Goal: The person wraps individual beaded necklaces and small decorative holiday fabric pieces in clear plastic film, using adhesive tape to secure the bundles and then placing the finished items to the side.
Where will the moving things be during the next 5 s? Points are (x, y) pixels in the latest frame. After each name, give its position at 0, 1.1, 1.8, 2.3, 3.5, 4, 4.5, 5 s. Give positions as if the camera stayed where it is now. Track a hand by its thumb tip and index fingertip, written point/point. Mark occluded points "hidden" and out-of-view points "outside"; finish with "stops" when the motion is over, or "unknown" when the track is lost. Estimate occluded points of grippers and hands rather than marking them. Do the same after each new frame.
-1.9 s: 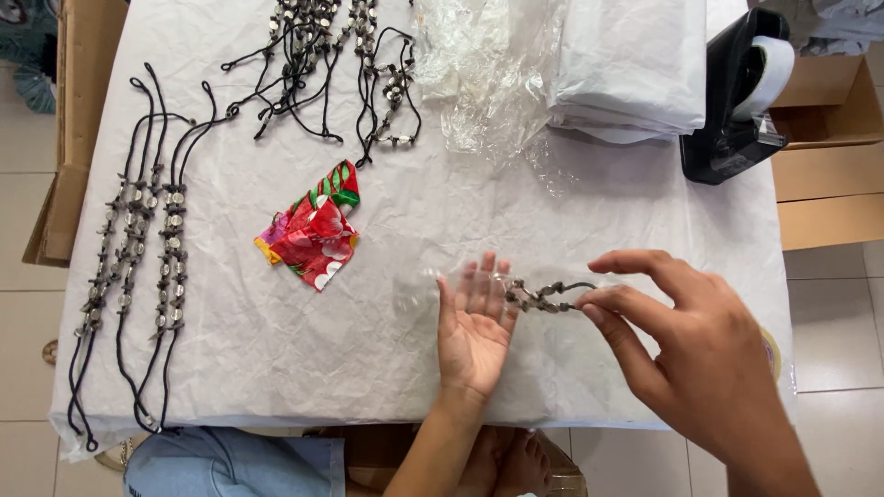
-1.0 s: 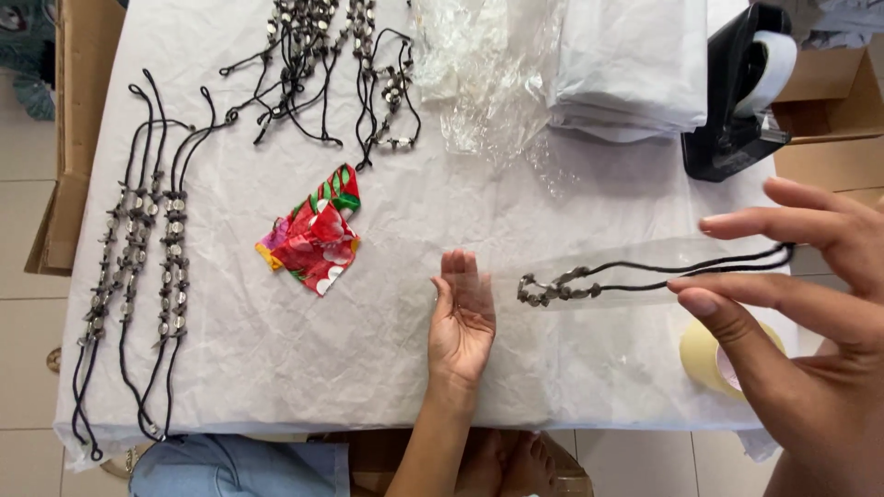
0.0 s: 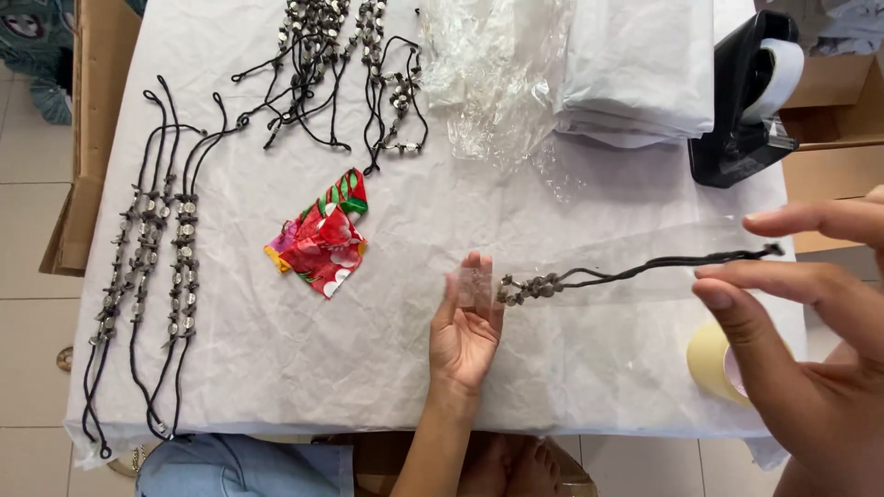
beaded black cord necklace in clear plastic sleeve: (615, 273) (507, 276) (491, 273) (494, 274) (475, 281) (468, 288) (472, 269) (473, 268)
left hand: (451, 279)/(468, 258) (437, 299)/(418, 291) (461, 318)/(450, 273) (472, 318)/(454, 271) (428, 331)/(408, 289) (422, 343)/(397, 287) (375, 318)/(407, 300) (453, 317)/(450, 272)
right hand: (711, 272)/(713, 283) (642, 221)/(642, 226) (486, 308)/(495, 257) (505, 299)/(517, 250) (567, 241)/(593, 210) (565, 225)/(573, 224) (623, 250)/(600, 254) (472, 309)/(476, 260)

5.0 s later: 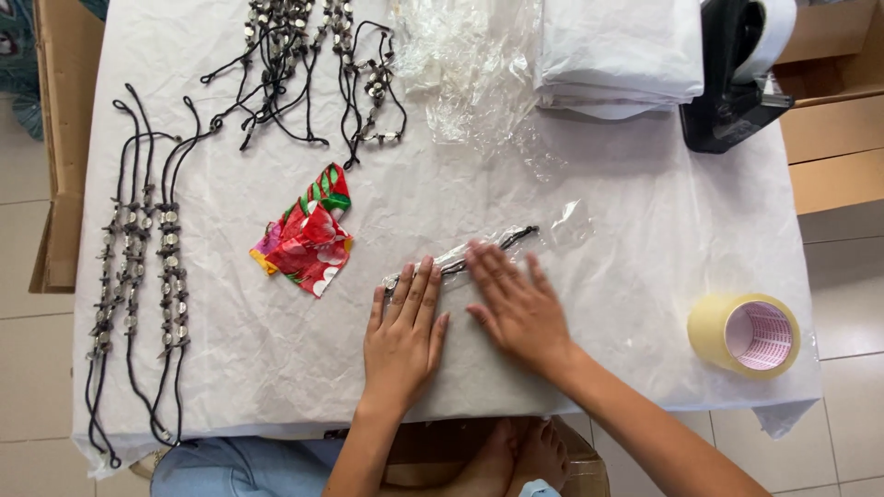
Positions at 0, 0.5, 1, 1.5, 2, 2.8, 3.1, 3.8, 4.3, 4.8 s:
beaded black cord necklace in clear plastic sleeve: (461, 261) (463, 261) (449, 273) (518, 242) (519, 244) (479, 284) (484, 282) (492, 286) stops
left hand: (444, 313)/(438, 268) (435, 297)/(436, 265) (525, 239)/(517, 216) (537, 218)/(532, 206) (515, 244)/(525, 237) (499, 247)/(514, 228) (496, 261)/(499, 229) (501, 263)/(489, 234) stops
right hand: (464, 304)/(465, 253) (585, 241)/(583, 227) (559, 243)/(562, 227) (547, 235)/(561, 203) (545, 220)/(541, 201) (503, 190)/(505, 185) (522, 207)/(511, 191) (527, 245)/(501, 231) (792, 123)/(798, 96) (779, 70)/(793, 64)

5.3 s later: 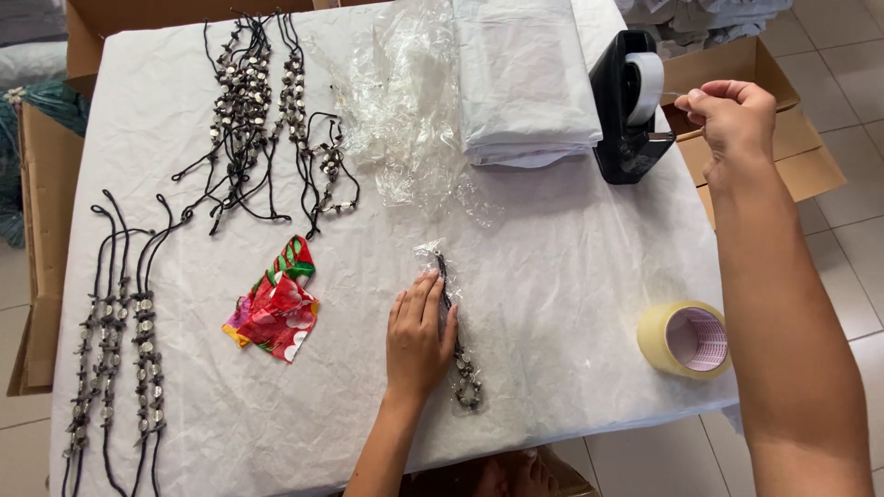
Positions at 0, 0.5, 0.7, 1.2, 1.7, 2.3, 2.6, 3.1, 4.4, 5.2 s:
small strip of clear tape: (673, 95) (689, 125) (679, 144) (658, 150) (655, 146) (657, 170) (554, 240) (440, 252) (440, 287) (438, 272)
left hand: (453, 308)/(443, 281) (457, 311)/(446, 282) (456, 310)/(446, 280) (455, 310)/(447, 279) (454, 310)/(446, 280) (453, 308)/(445, 279) (451, 308)/(440, 279) (452, 308)/(419, 278) (423, 284)/(424, 282) (423, 259)/(428, 254)
right hand: (693, 97)/(704, 90) (705, 134)/(724, 125) (694, 141)/(699, 148) (654, 153)/(653, 171) (652, 147)/(650, 162) (656, 162)/(661, 168) (548, 219)/(530, 192) (443, 256)/(441, 248) (456, 288)/(457, 278) (447, 283)/(438, 274)

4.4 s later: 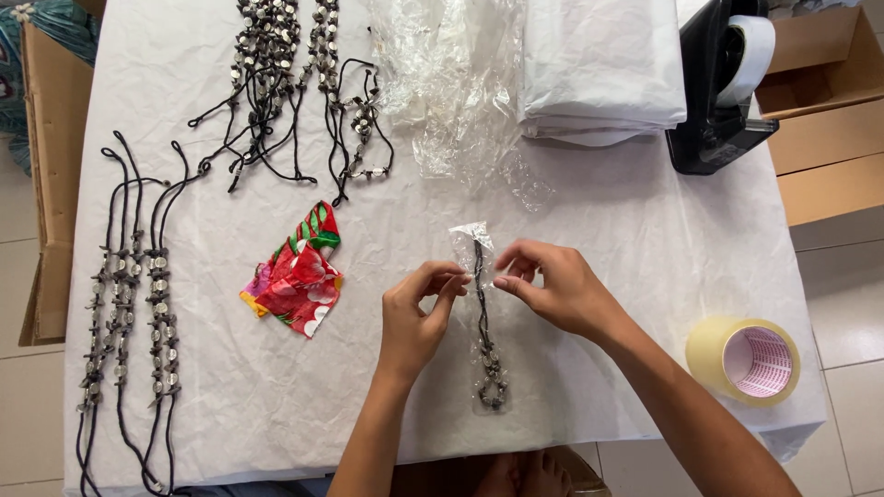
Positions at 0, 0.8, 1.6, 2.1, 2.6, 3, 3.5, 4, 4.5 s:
small strip of clear tape: (481, 280) (477, 261) hidden hidden hidden hidden hidden hidden hidden
left hand: (463, 277)/(465, 275) (461, 243)/(468, 239) (463, 244)/(468, 239) (465, 246)/(467, 240) (465, 247)/(464, 239) (465, 260)/(459, 249) (499, 320)/(454, 267) (485, 298)/(473, 262) (488, 302)/(470, 262)
right hand: (497, 282)/(499, 270) (486, 274)/(477, 263) (490, 274)/(496, 268) (491, 271)/(507, 270) (489, 271)/(516, 284) (501, 258)/(505, 250) (490, 260)/(491, 255) (503, 268)/(504, 245) (501, 264)/(495, 246)

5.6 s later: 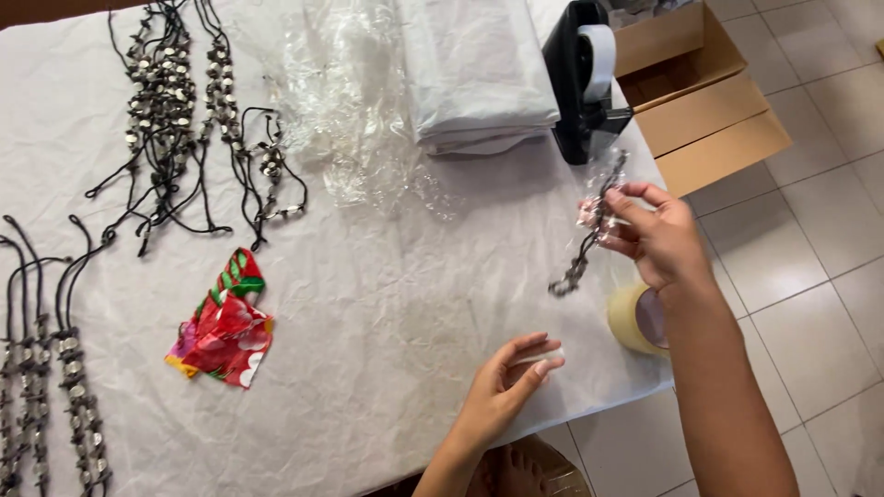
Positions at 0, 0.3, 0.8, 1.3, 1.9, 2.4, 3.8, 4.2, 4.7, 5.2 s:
beaded black cord necklace in clear plastic sleeve: (591, 229) (684, 191) (688, 201) (598, 207) (584, 216) stops
red floral fabric piece: (224, 327) (224, 327) (224, 327) (224, 327) (224, 327) (284, 326) (238, 310) (238, 310) (238, 310) (232, 314)
empty clear plastic sleeve: hidden hidden hidden hidden hidden hidden (388, 318) (395, 322) (401, 323) (426, 331)
left hand: (545, 365)/(548, 338) (578, 337)/(576, 307) (493, 335)/(499, 311) (490, 340)/(497, 316) (271, 387)/(253, 369) (306, 375)/(283, 345) (349, 326)/(346, 322) (310, 330)/(304, 325) (315, 349)/(313, 363) (320, 364)/(309, 377)
right hand: (608, 194)/(618, 195) (709, 170)/(718, 177) (685, 188)/(681, 191) (565, 229)/(562, 222) (496, 271)/(486, 255) (339, 352)/(311, 331) (468, 309)/(472, 301) (475, 303)/(481, 295) (487, 289)/(498, 277) (246, 340)/(218, 336)

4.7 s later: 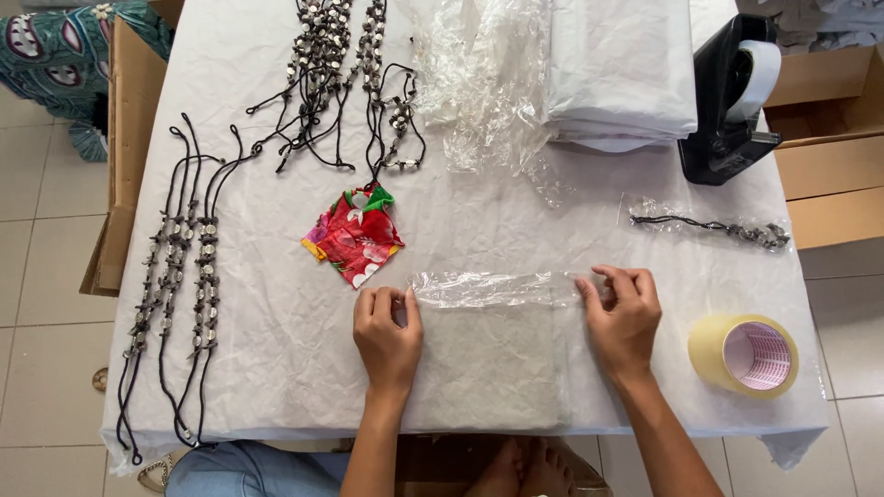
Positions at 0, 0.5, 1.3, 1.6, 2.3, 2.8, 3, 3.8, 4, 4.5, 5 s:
red floral fabric piece: (354, 236) (349, 238) (470, 279) (440, 290) (474, 287) (505, 280) (516, 280) (520, 283) (511, 270) (511, 268) (467, 244)
empty clear plastic sleeve: (490, 289) (512, 303) (523, 317) (510, 291) (509, 292) (496, 292) (495, 292) (484, 290) (484, 279) (490, 270) (511, 278)
left hand: (409, 290)/(404, 302) (408, 305)/(397, 313) (410, 301)/(402, 275) (407, 312)/(404, 292) (404, 301)/(405, 292) (405, 299)/(404, 291) (404, 301)/(405, 291) (436, 293)/(405, 263) (579, 333)/(574, 284) (586, 329)/(574, 280) (511, 303)/(507, 263)
right hand: (580, 280)/(596, 271) (361, 261)/(341, 251) (467, 274)/(469, 266) (405, 314)/(399, 278) (464, 324)/(479, 275) (513, 308)/(518, 269) (526, 304)/(529, 266) (581, 303)/(577, 280) (576, 302)/(574, 281) (572, 300)/(575, 289) (566, 300)/(571, 292)

